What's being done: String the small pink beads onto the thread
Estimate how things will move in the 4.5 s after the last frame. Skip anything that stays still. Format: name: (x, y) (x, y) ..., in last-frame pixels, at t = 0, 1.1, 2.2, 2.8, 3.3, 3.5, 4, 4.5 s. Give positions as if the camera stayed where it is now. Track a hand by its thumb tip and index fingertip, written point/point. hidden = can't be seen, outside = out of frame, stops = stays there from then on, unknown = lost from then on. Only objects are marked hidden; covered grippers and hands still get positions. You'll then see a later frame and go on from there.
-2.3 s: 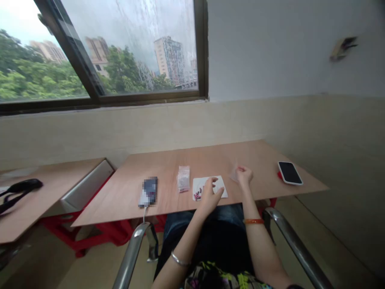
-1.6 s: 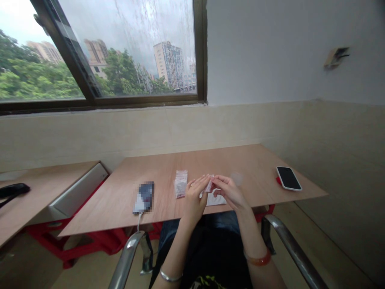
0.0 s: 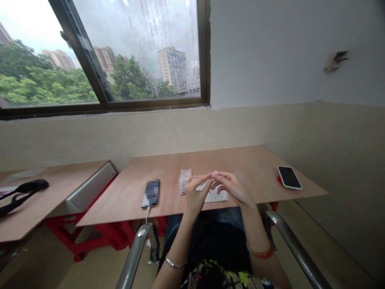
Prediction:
small clear zip bag: (214, 179) (214, 180) (212, 177) (203, 179) (205, 174) (210, 172) (221, 150) (216, 156)
left hand: (213, 181)/(213, 176) (212, 180)/(215, 176) (213, 180)/(217, 179) (198, 178)/(202, 177) (205, 178)/(206, 168) (211, 174)/(211, 166) (185, 150)/(186, 148) (203, 190)/(206, 189)
right hand: (214, 176)/(211, 179) (215, 176)/(211, 181) (210, 173)/(212, 182) (204, 179)/(206, 187) (208, 186)/(202, 166) (209, 175)/(204, 160) (218, 150)/(222, 138) (213, 156)/(216, 146)

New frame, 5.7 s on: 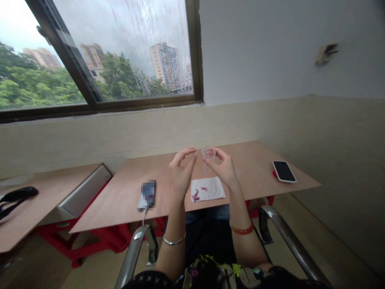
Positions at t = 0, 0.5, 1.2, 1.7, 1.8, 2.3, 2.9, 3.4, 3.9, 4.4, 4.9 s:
left hand: (195, 155)/(196, 151) (190, 192)/(193, 191) (202, 190)/(206, 187) (195, 166)/(194, 163) (190, 156)/(188, 153) (199, 162)/(200, 160) (202, 189)/(205, 187) (195, 158)/(193, 154) (194, 157)/(193, 152) (202, 189)/(205, 186) (202, 188)/(205, 185)

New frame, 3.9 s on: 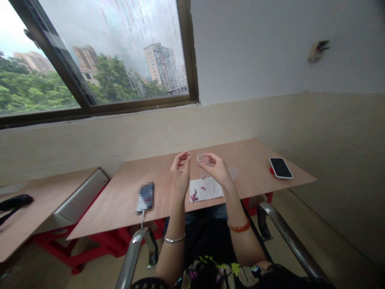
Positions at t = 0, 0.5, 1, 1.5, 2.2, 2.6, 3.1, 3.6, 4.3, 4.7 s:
left hand: (189, 158)/(188, 154) (200, 190)/(203, 186) (200, 189)/(203, 185) (184, 155)/(182, 150) (200, 183)/(203, 179) (202, 190)/(205, 188) (199, 186)/(201, 182) (201, 189)/(204, 187) (194, 156)/(192, 153) (204, 159)/(205, 155)

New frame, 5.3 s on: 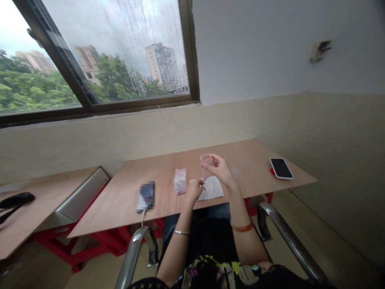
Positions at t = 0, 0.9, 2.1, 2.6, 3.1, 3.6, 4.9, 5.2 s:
small clear zip bag: (206, 166) (207, 166) (205, 168) (205, 168) (205, 169) (203, 173) (199, 175) (201, 171)
left hand: (203, 186)/(205, 184) (198, 176)/(199, 172) (195, 190)/(195, 187) (194, 190)/(195, 185) (197, 184)/(199, 182) (198, 165)/(198, 164) (192, 164)/(188, 159) (196, 165)/(196, 166)
right hand: (202, 165)/(204, 156) (203, 165)/(206, 156) (200, 168)/(202, 159) (200, 167)/(202, 159) (201, 168)/(202, 159) (197, 171)/(198, 163) (201, 164)/(201, 165) (205, 160)/(205, 163)

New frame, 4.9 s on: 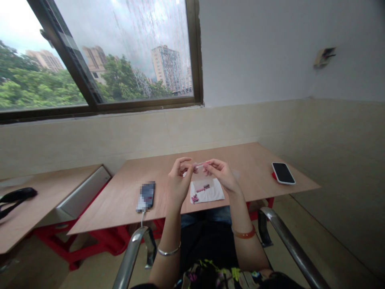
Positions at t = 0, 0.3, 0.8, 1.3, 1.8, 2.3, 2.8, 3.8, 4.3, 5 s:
small clear zip bag: (202, 177) (204, 173) (204, 174) (204, 175) (203, 175) (200, 173) (182, 177) (180, 187) stops
left hand: (195, 166)/(191, 160) (199, 167)/(199, 168) (199, 166)/(200, 168) (200, 166)/(200, 168) (200, 166)/(200, 167) (193, 167)/(193, 167) (179, 168)/(179, 169) (177, 187)/(176, 183) (178, 188)/(177, 182) unknown
right hand: (204, 166)/(204, 167) (208, 162)/(208, 164) (206, 164)/(205, 164) (203, 165)/(202, 166) (203, 165)/(202, 166) (205, 164)/(203, 165) (189, 169)/(185, 170) (181, 182)/(181, 181) (183, 188)/(181, 187) (217, 180)/(217, 174)

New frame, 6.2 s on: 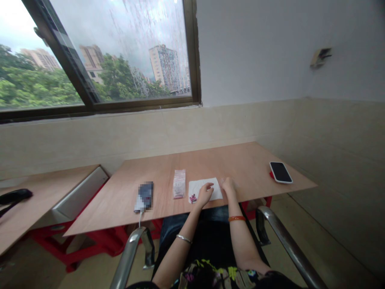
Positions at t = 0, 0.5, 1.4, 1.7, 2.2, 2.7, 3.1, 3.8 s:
small clear zip bag: (224, 181) (224, 184) (205, 172) (203, 172) (203, 173) (203, 174) (202, 177) (200, 180)
left hand: (212, 189)/(214, 184) (213, 189)/(214, 184) (206, 171)/(208, 171) (205, 171)/(206, 170) (202, 171)/(203, 170) (204, 172)/(205, 172) (203, 171)/(206, 175) (202, 168)/(202, 178)
right hand: (222, 181)/(224, 183) (222, 181)/(221, 185) (208, 168)/(209, 168) (207, 170)/(207, 168) (207, 171)/(205, 170) (205, 174)/(205, 172) (202, 177)/(205, 178) (202, 184)/(207, 186)

